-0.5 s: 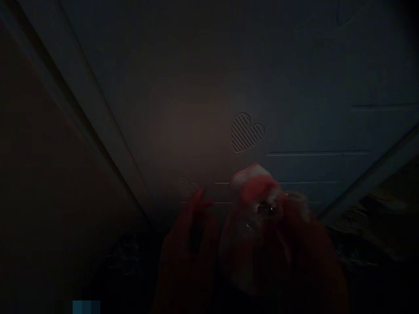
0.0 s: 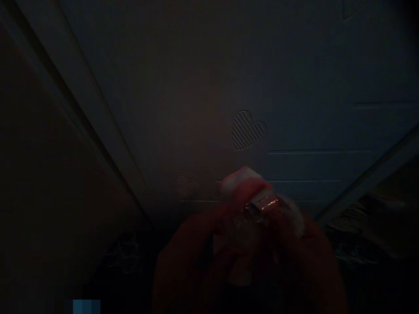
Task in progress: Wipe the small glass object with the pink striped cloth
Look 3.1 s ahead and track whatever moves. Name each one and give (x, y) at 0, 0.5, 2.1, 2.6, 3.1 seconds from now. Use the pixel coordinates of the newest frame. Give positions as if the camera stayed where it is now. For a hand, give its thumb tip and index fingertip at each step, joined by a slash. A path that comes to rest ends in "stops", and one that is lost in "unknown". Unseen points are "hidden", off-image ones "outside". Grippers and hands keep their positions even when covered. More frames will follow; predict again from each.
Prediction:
pink and white striped cloth: (246, 192) (243, 194) (244, 268) (247, 268) (250, 265)
small clear glass object: (255, 211) (253, 217) (248, 296) (240, 286) (255, 282)
left hand: (236, 237)/(229, 213) (235, 238)/(224, 212) (225, 282)/(229, 285) (237, 280)/(242, 282) (234, 277)/(242, 286)
right hand: (262, 214)/(250, 208) (263, 220)/(253, 213) (256, 286)/(254, 287) unknown

